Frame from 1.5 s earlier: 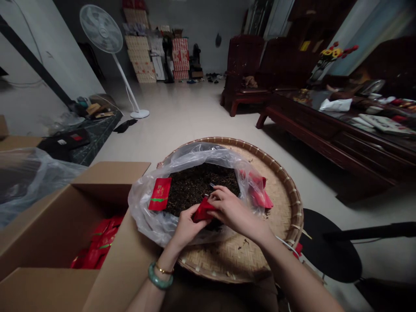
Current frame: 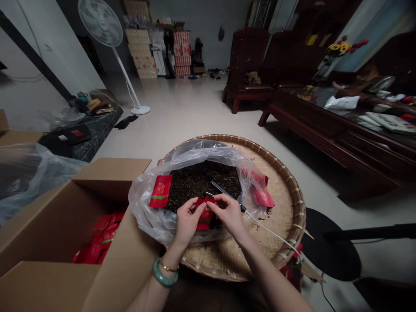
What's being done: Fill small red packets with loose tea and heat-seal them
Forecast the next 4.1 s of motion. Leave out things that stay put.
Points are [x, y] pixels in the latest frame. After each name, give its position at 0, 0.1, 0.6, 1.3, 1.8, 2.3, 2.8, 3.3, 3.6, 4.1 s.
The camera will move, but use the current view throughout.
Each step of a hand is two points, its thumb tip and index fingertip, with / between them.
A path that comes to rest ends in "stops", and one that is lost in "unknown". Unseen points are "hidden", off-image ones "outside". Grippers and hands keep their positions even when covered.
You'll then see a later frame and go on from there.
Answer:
red tea packet with green stripe: [204, 213] [204, 211] [203, 213] [204, 218] [206, 226] [203, 216] [200, 216] [202, 220] stops
black corded heat sealer: [226, 196] [226, 196] [226, 196] [226, 196] [226, 196] [223, 193] [226, 191] [215, 201] stops
left hand: [206, 204]/[205, 201] [204, 204]/[204, 200] [205, 205]/[205, 201] [214, 215]/[211, 208] [219, 223]/[217, 215] [214, 211]/[211, 206] [210, 212]/[208, 206] [214, 217]/[211, 212] stops
right hand: [208, 203]/[210, 202] [208, 202]/[210, 199] [209, 202]/[209, 200] [210, 201]/[210, 201] [199, 205]/[207, 210] [218, 196]/[219, 186] [222, 196]/[220, 184] [214, 208]/[207, 200] [216, 204]/[210, 196] [217, 207]/[211, 199]

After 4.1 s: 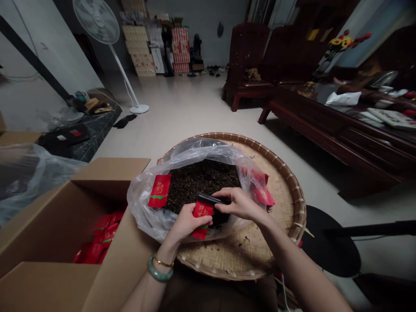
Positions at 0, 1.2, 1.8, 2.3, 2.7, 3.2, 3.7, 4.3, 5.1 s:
red tea packet with green stripe: [202, 219] [205, 223] [126, 207] hidden hidden hidden hidden hidden hidden
red tea packet with green stripe: [159, 191] [159, 191] [159, 191] [161, 189] [160, 189] [163, 191] [194, 208] [196, 210] [194, 214]
black corded heat sealer: [216, 200] [227, 195] [220, 195] [218, 194] [219, 194] [221, 193] [227, 196] stops
left hand: [214, 218]/[210, 214] [216, 224]/[212, 218] [133, 205]/[142, 192] [163, 191]/[161, 187] [160, 191]/[155, 181] [162, 191]/[162, 186] [192, 204]/[189, 198] [193, 204]/[191, 198] [192, 206]/[195, 199]
right hand: [217, 207]/[210, 199] [198, 201]/[203, 204] [230, 180]/[218, 188] [221, 187]/[213, 195] [215, 194]/[210, 200] [209, 196]/[206, 194] [202, 200]/[199, 185] [204, 198]/[200, 189] [206, 202]/[199, 200]

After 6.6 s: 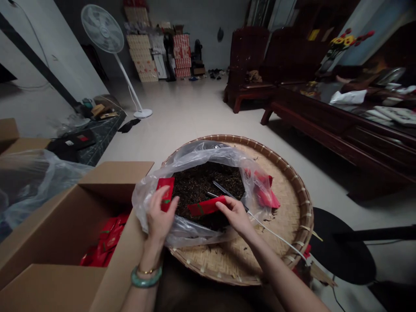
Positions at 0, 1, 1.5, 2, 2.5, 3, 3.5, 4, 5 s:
red tea packet with green stripe: [207, 206] [213, 217] [209, 221] [208, 219] [201, 213] [187, 210] [182, 208] [183, 206] [194, 207]
handful of loose tea leaves: hidden hidden hidden hidden hidden hidden hidden [209, 200] [218, 199]
left hand: [176, 197]/[170, 187] [200, 216]/[207, 212] [195, 212]/[199, 205] [203, 224]/[210, 208] [199, 220]/[202, 203] [189, 212]/[185, 199] [187, 211]/[180, 198] [187, 211]/[179, 197] [197, 210]/[189, 193]
right hand: [216, 203]/[212, 204] [219, 219]/[210, 219] [222, 212]/[211, 226] [211, 213]/[202, 222] [207, 212]/[197, 213] [213, 215]/[205, 200] [203, 216]/[196, 208] [205, 206]/[203, 197] [218, 190]/[213, 187]

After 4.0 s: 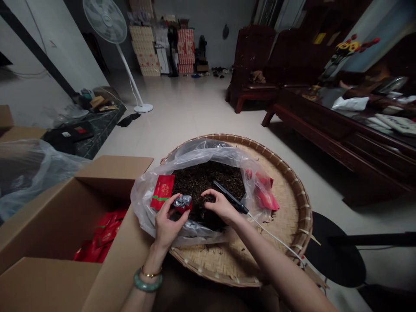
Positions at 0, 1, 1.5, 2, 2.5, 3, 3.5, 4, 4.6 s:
red tea packet with green stripe: [183, 205] [194, 206] [196, 204] [197, 203] [204, 206] [204, 211] stops
handful of loose tea leaves: [209, 199] [218, 199] [224, 199] [225, 201] [227, 194] [216, 192] [212, 191] [210, 197] [211, 198]
left hand: [187, 210]/[179, 195] [196, 209]/[190, 191] [193, 207]/[199, 192] [194, 207]/[197, 198] [201, 207]/[206, 206] [206, 208]/[210, 210] [204, 207]/[207, 208] stops
right hand: [205, 206]/[202, 197] [219, 190]/[214, 186] [222, 191]/[219, 187] [228, 190]/[226, 188] [230, 184]/[226, 180] [224, 186]/[217, 177] [214, 200]/[207, 183] [210, 206]/[202, 186] [209, 202]/[204, 196]

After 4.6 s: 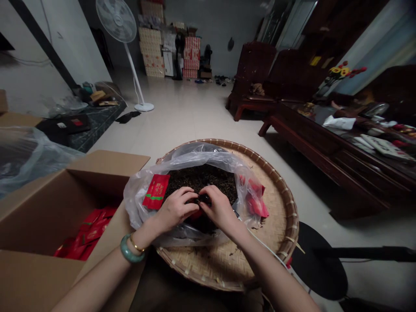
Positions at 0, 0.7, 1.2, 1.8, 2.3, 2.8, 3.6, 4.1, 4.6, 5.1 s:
red tea packet with green stripe: [197, 213] [197, 213] [196, 213] [196, 216] [197, 216] [194, 217] [197, 215] [197, 210] [202, 206] [203, 210]
left hand: [197, 208]/[199, 209] [194, 209]/[197, 210] [193, 210]/[197, 210] [193, 213]/[196, 213] [196, 215]/[197, 214] [194, 216]/[198, 199] [201, 225]/[205, 211] [202, 217]/[201, 209] [200, 224]/[203, 214] [200, 219]/[203, 217]
right hand: [202, 204]/[198, 197] [206, 209]/[197, 208] [202, 210]/[195, 204] [204, 211]/[198, 207] [204, 211]/[196, 208] [201, 215]/[198, 216] [199, 206]/[195, 208] [204, 211]/[202, 206] [213, 200]/[218, 209] [210, 201]/[208, 212]

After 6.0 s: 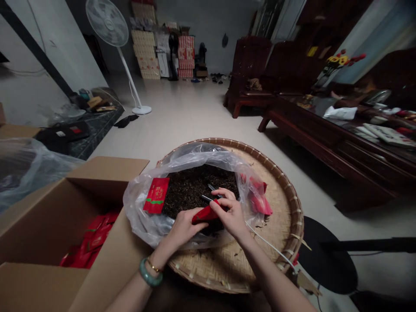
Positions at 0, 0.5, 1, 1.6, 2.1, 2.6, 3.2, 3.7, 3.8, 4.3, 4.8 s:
red tea packet with green stripe: [205, 214] [202, 209] [197, 217] [197, 217] [201, 215] [202, 215] [201, 216] [203, 216] [203, 217] [200, 219] [201, 216]
left hand: [206, 223]/[208, 214] [203, 213]/[203, 208] [195, 219]/[202, 212] [201, 220]/[202, 212] [201, 207]/[201, 205] [199, 205]/[196, 202] [199, 207]/[197, 207] [201, 209]/[198, 211] [201, 210]/[199, 207] [199, 208]/[192, 211] [197, 218]/[194, 217]
right hand: [212, 201]/[212, 210] [207, 209]/[206, 201] [211, 225]/[206, 221] [202, 221]/[200, 217] [206, 206]/[205, 209] [206, 206]/[206, 206] [207, 208]/[207, 207] [210, 205]/[211, 207] [210, 206]/[211, 207] [208, 210]/[210, 206] [210, 218]/[208, 221]

